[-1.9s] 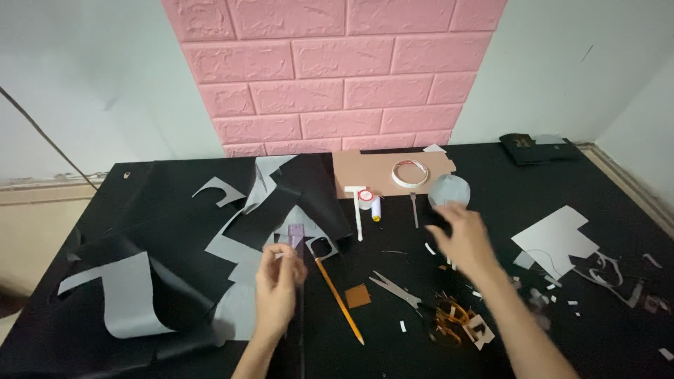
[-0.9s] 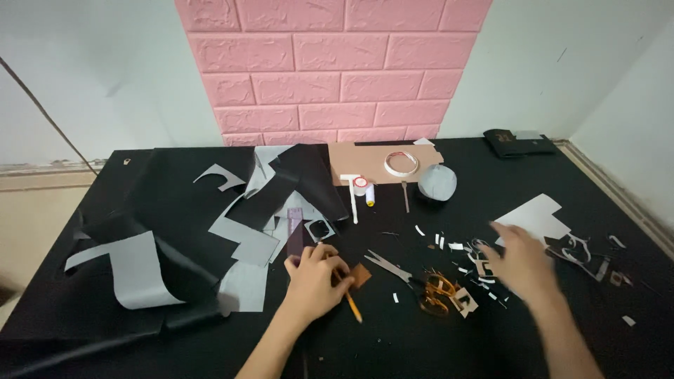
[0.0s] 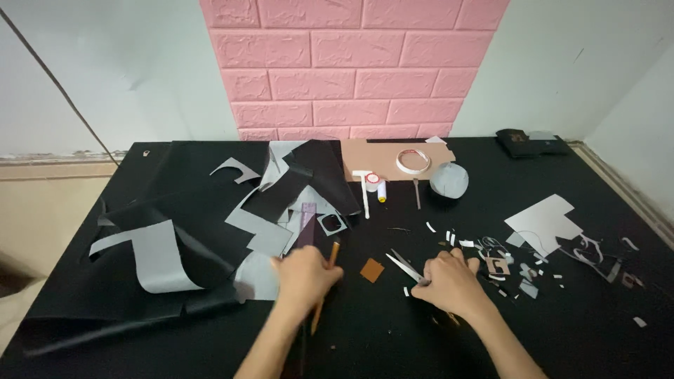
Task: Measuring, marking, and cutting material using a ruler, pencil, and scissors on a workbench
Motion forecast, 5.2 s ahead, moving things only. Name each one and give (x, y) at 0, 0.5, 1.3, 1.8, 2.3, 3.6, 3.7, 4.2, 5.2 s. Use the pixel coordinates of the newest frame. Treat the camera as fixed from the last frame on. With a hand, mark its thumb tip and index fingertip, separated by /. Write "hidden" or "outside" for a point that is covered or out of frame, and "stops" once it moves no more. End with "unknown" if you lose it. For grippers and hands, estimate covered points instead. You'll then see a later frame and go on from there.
scissors with amber handles: (423, 281) (448, 268) (466, 282) (454, 292) (412, 278) (241, 233) stops
orange pencil: (325, 286) hidden hidden (286, 262) stops
translucent purple ruler: (307, 234) (307, 234) (310, 300) (333, 321) (307, 278) (317, 292) (317, 293) (326, 327) (337, 324)
gray square with round hole: (332, 223) (336, 222) (365, 276) stops
left hand: (339, 272)/(328, 277) (345, 224)/(324, 201) (349, 220)/(328, 201) (376, 252)/(363, 219) (364, 255)/(371, 240) (228, 222)/(246, 220) stops
right hand: (417, 289)/(430, 291) (445, 276)/(452, 277) (465, 289)/(464, 286) (450, 294)/(454, 297) (404, 278)/(408, 274) (331, 335)/(330, 303) (326, 322)/(327, 317) (348, 378)/(352, 353) outside

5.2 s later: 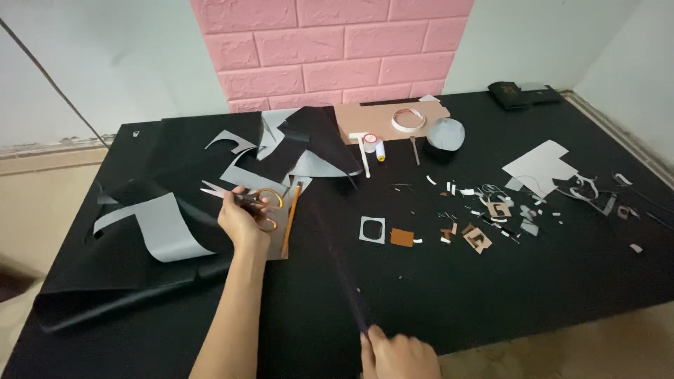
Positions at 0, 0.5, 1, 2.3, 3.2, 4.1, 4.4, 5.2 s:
scissors with amber handles: (242, 200) (240, 202) (238, 202) (238, 201) (238, 201) (294, 215) (378, 237) (357, 244)
translucent purple ruler: (348, 279) (449, 239) (455, 229) (495, 244) (527, 209) (504, 197) (491, 206) (466, 219)
gray square with round hole: (372, 230) (440, 205) (503, 195) (503, 195) hidden hidden hidden hidden
small brown square: (401, 237) (446, 225) (564, 201) stops
bunch of small offcuts: (497, 207) (497, 207) (497, 207) (528, 209) (595, 200) stops
left hand: (230, 193)/(243, 190) (230, 195)/(244, 191) (228, 195)/(239, 191) (229, 196)/(242, 192) (230, 195)/(243, 190) (305, 194)/(313, 196) (396, 235)/(373, 227) (469, 224)/(469, 234)
right hand: (358, 341)/(371, 347) (462, 286)/(467, 307) (464, 266)/(464, 287) (497, 269)/(494, 280) (539, 236)/(546, 264) (513, 239)/(524, 266) (499, 247)/(509, 274) (484, 259)/(484, 272)

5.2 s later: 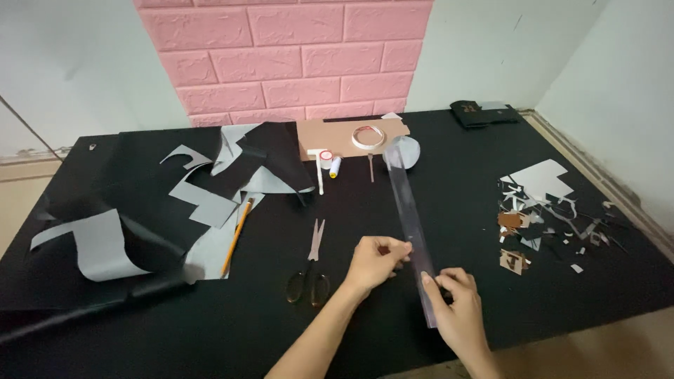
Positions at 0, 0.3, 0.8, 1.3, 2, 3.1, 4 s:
translucent purple ruler: (414, 237) (408, 265) (384, 202) stops
notched white card: (540, 180) (540, 180) (540, 180) (541, 177) (568, 170) (563, 136) (432, 235)
left hand: (410, 244)/(411, 253) (428, 226)/(418, 242) (451, 219)/(442, 220) (421, 218)/(420, 212) (419, 220)/(418, 207) (423, 219)/(426, 209) (411, 265)/(396, 234)
right hand: (425, 279)/(427, 291) (421, 299)/(432, 310) (536, 232)/(537, 246) (545, 165)/(565, 166) (579, 159)/(592, 172) (571, 149)/(594, 136) (435, 205)/(436, 200)

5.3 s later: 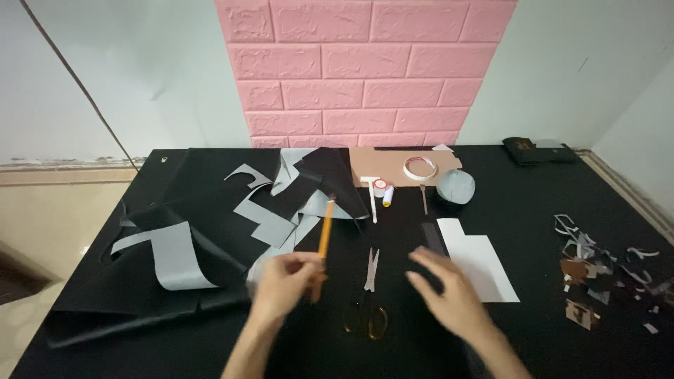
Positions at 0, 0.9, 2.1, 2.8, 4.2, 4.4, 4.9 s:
orange pencil: (324, 242) (413, 198) (403, 195) stops
left hand: (317, 264)/(324, 260) (313, 253)/(316, 248) (302, 205)/(291, 183) (289, 165)/(278, 172) (565, 232)/(560, 226) (548, 242)/(551, 238) (404, 183)/(408, 180)
right hand: (411, 278)/(410, 256) (407, 214)/(415, 232) (366, 209)/(367, 212) (367, 207)/(367, 214) (368, 202)/(365, 210) (369, 202)/(364, 209) (360, 190)/(371, 200)

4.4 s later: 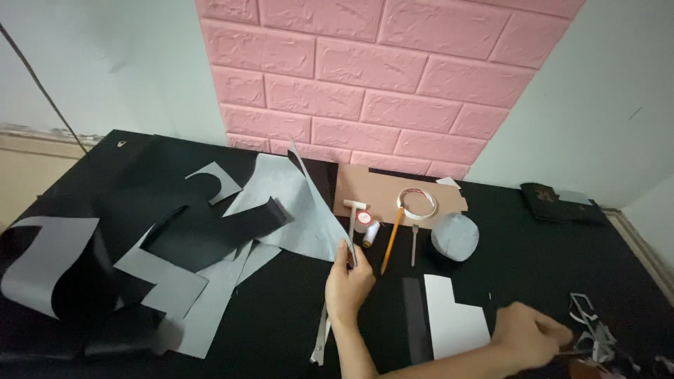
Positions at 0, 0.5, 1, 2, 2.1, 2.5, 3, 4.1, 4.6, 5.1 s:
black leather sheet with gray backing: (303, 213) (299, 209) (309, 205) (295, 202) (311, 205) (318, 204) (311, 210) (307, 213) (294, 215) (294, 215)
marked gray and black leather rectangle: (259, 260) (259, 260) (259, 260) (259, 260) (259, 260) (259, 260) (259, 260) (259, 260) (259, 260) (243, 297)
left hand: (564, 340)/(567, 334) (387, 236)/(393, 232) (311, 239)/(304, 232) (401, 236)/(400, 228) (297, 188)/(302, 177) (330, 214)/(325, 191) (308, 247)/(301, 250) outside/(246, 349) outside outside
right hand: (344, 243)/(338, 248) (335, 228)/(348, 240) (352, 241)/(354, 240) (350, 221)/(343, 234) (352, 239)/(349, 238) (355, 245)/(355, 240) (355, 243)/(353, 242) (357, 243)/(359, 239) (312, 246)/(338, 231) outside/(187, 350)

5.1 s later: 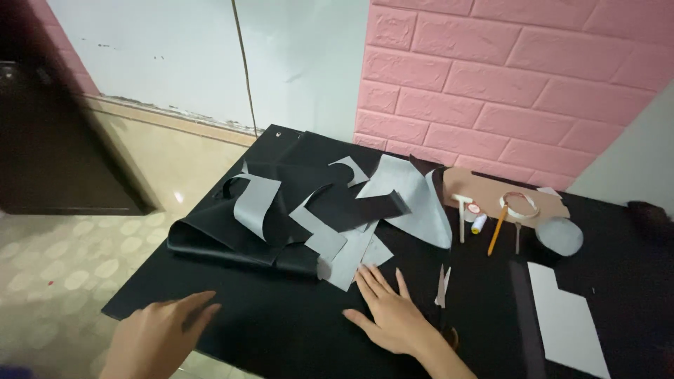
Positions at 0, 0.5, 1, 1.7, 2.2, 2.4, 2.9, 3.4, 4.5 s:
marked gray and black leather rectangle: (375, 254) (352, 299) (268, 354) (140, 316) (248, 281) (246, 276) (411, 278) (436, 272) (432, 257)
left hand: (216, 311)/(216, 295) (239, 330)/(243, 313) outside/(248, 358) (116, 324)/(107, 331) (234, 284)/(199, 308) (232, 276)/(187, 303) (385, 290)/(413, 289) (412, 270)/(411, 260) (404, 259)/(402, 263)
right hand: (344, 309)/(355, 273) (333, 356)/(343, 326) (347, 327)/(344, 313) (351, 324)/(346, 316) outside/(313, 328) (285, 369)/(291, 367) (443, 282)/(427, 269) (448, 280)/(454, 268) (600, 316)/(602, 298)

